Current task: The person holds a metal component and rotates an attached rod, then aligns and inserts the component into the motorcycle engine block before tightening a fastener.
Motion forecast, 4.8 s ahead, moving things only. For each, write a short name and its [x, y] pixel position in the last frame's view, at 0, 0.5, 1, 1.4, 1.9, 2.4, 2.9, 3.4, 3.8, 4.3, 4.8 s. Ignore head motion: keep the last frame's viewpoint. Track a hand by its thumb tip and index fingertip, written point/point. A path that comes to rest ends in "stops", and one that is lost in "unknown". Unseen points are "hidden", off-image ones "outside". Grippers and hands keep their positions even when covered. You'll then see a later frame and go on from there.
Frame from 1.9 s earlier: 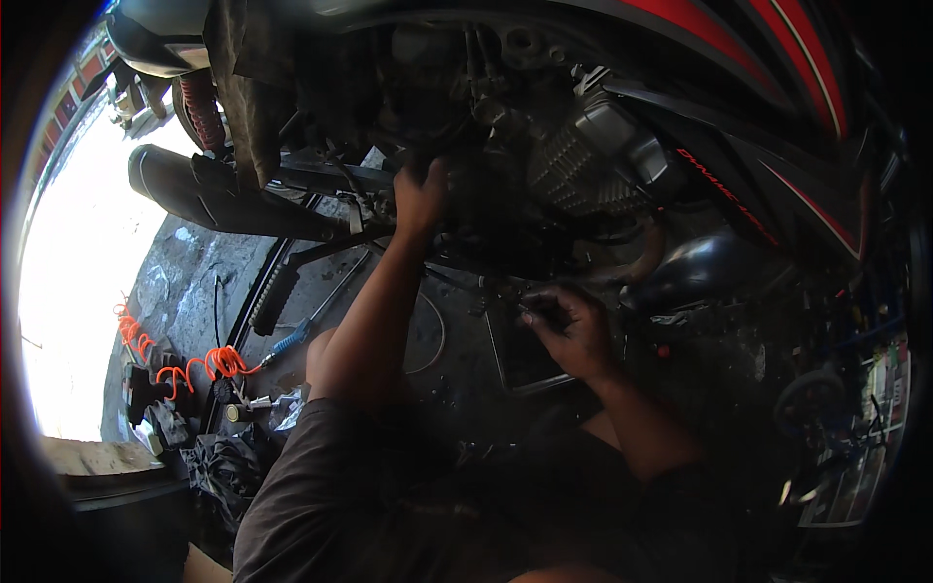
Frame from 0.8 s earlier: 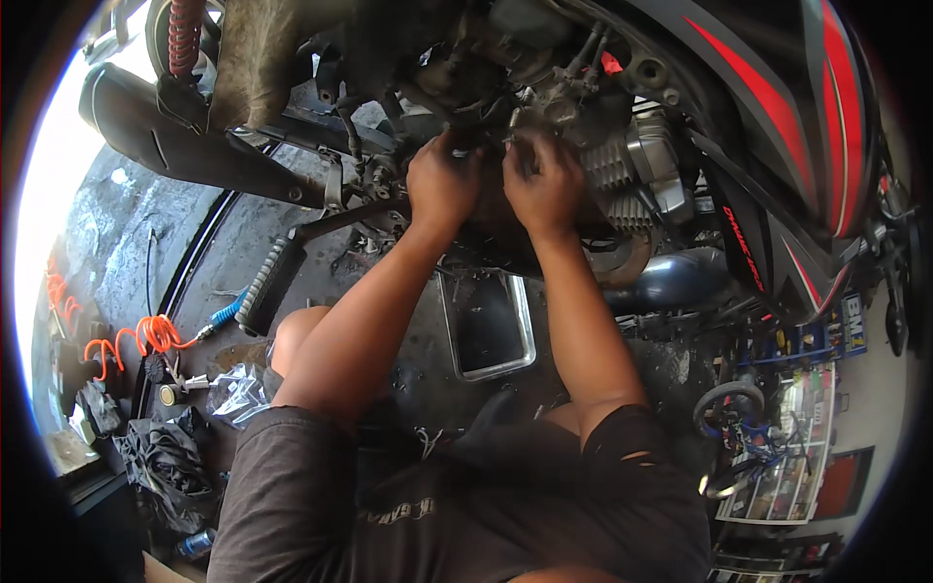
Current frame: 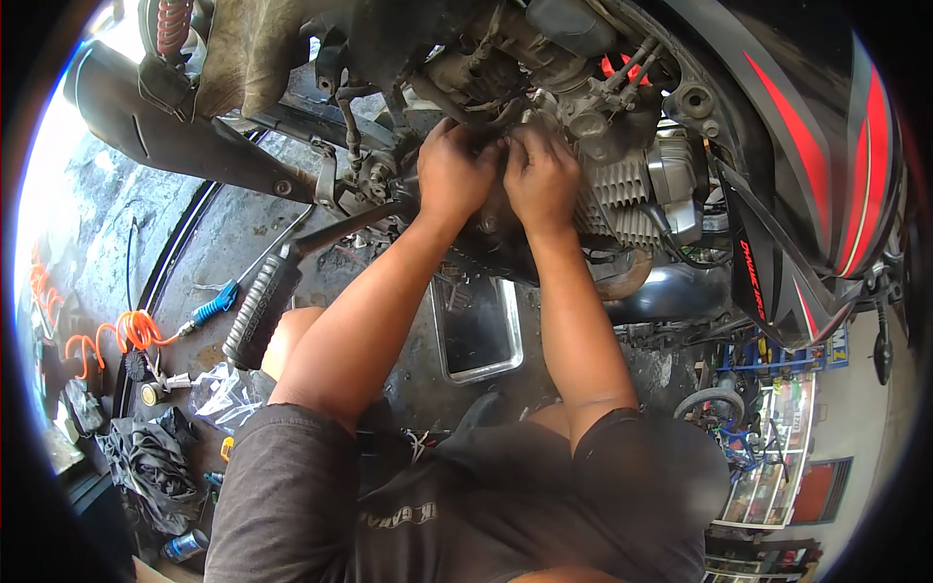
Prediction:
right hand: [514, 138]/[518, 132] [520, 142]/[519, 128] [512, 132]/[521, 130] [515, 133]/[526, 126] [512, 133]/[522, 133] [512, 135]/[521, 133] [518, 138]/[521, 128] [516, 129]/[517, 128] [509, 132]/[518, 128] [510, 133]/[520, 130] [534, 177]/[547, 152]

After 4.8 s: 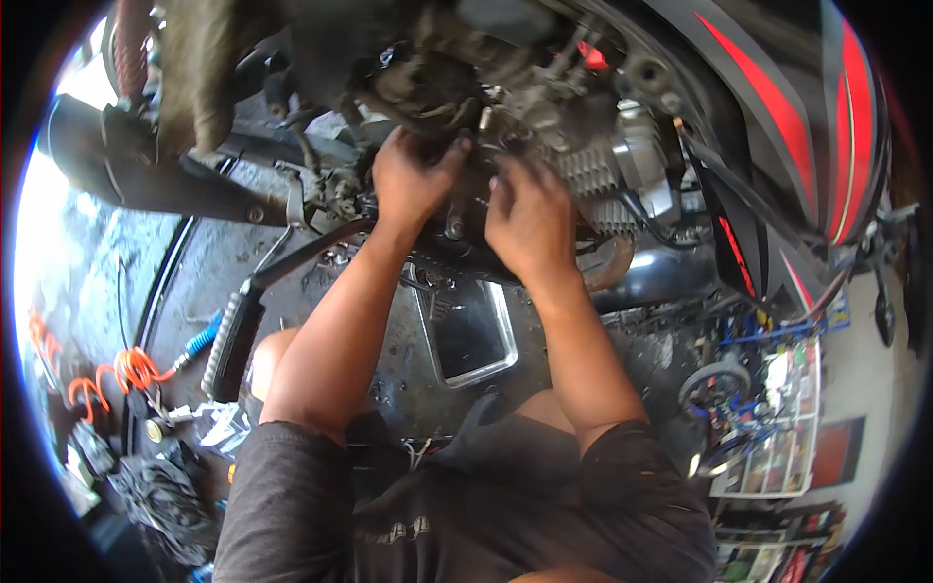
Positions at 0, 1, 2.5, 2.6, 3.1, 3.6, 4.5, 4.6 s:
small dark metal engine component: [464, 149] [395, 142] [458, 141] stops
left hand: [467, 143]/[447, 127] [395, 137]/[390, 124] [445, 146]/[450, 126] [447, 146]/[451, 125] [448, 145]/[450, 129] stops
right hand: [496, 175]/[507, 148] [504, 230]/[498, 168] [477, 151]/[483, 118] [478, 151]/[484, 120] [480, 152]/[486, 124] [471, 135]/[482, 123] stops

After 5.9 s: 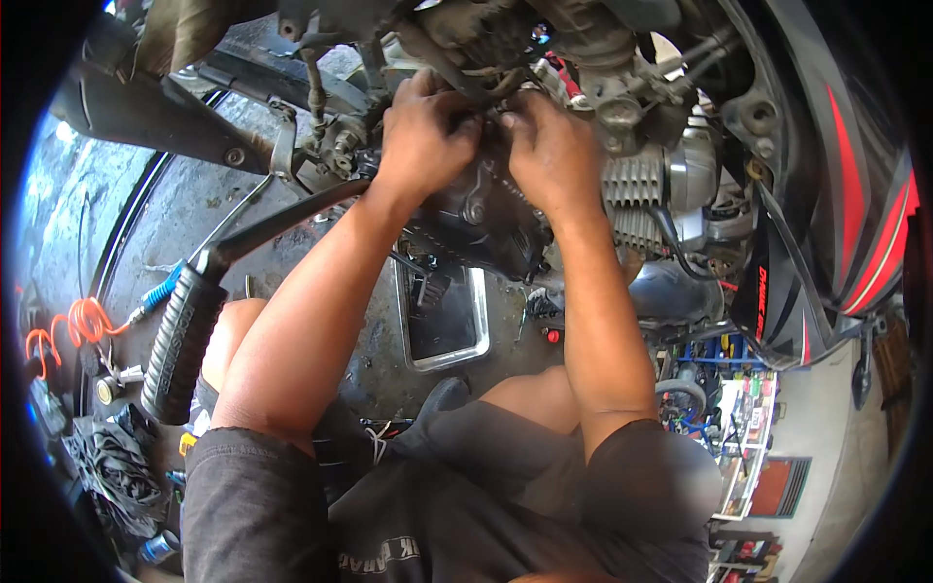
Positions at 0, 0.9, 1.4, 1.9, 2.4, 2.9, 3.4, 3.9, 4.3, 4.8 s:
left hand: [482, 120]/[480, 102] [486, 116]/[480, 94] [487, 117]/[482, 99] [487, 119]/[479, 100] [475, 121]/[462, 102] [476, 114]/[476, 107] [460, 102]/[456, 85] [488, 116]/[485, 97] [489, 116]/[478, 96] [488, 116]/[476, 99]
right hand: [518, 116]/[523, 99] [532, 137]/[552, 112] [539, 149]/[552, 124] [531, 141]/[554, 99] [524, 148]/[543, 115] [528, 148]/[543, 116] [522, 108]/[524, 92] [507, 105]/[522, 89] [500, 114]/[523, 100] [501, 110]/[521, 106]

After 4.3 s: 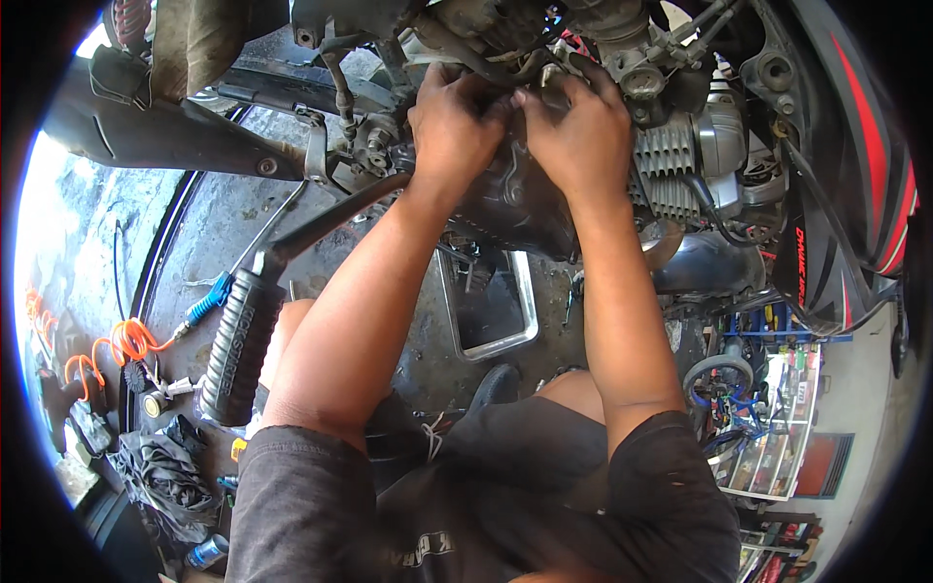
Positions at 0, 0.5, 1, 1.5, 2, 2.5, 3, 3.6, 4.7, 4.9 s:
left hand: [517, 99]/[503, 82] [515, 99]/[501, 84] [511, 97]/[498, 82] [518, 99]/[499, 84] [573, 305]/[585, 282] [531, 198]/[516, 185] [507, 108]/[506, 89] [550, 116]/[557, 100] [540, 107]/[541, 89] [532, 98]/[531, 80]
right hand: [528, 96]/[547, 80] [528, 92]/[547, 86] [521, 94]/[543, 83] [561, 113]/[571, 101] [581, 286]/[609, 228] [577, 300]/[619, 232] [508, 348]/[526, 291] [458, 393]/[439, 342] [458, 399]/[434, 375] [459, 395]/[439, 376]

